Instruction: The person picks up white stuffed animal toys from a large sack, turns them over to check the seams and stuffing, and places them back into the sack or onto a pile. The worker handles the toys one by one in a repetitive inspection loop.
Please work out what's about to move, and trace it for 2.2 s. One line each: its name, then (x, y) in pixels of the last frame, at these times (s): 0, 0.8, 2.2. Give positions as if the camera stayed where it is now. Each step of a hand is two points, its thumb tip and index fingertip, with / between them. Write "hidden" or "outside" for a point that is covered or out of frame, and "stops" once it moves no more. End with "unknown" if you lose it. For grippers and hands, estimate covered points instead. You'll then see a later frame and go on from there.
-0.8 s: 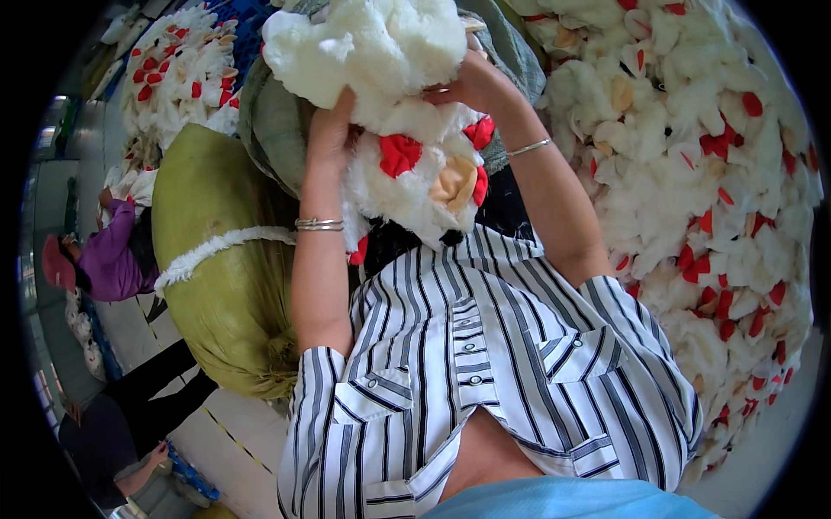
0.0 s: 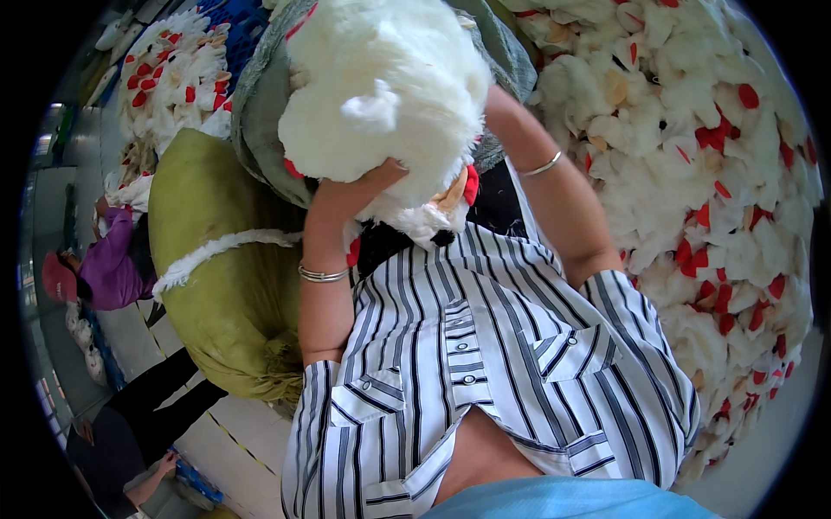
white plush toy with red and tan parts: (387, 114) (390, 139) (413, 173)
left hand: (402, 163)/(393, 136) (372, 124)/(377, 118) (471, 208)/(461, 173)
right hand: (434, 53)/(424, 44) (409, 81)/(413, 67) (481, 149)/(474, 131)

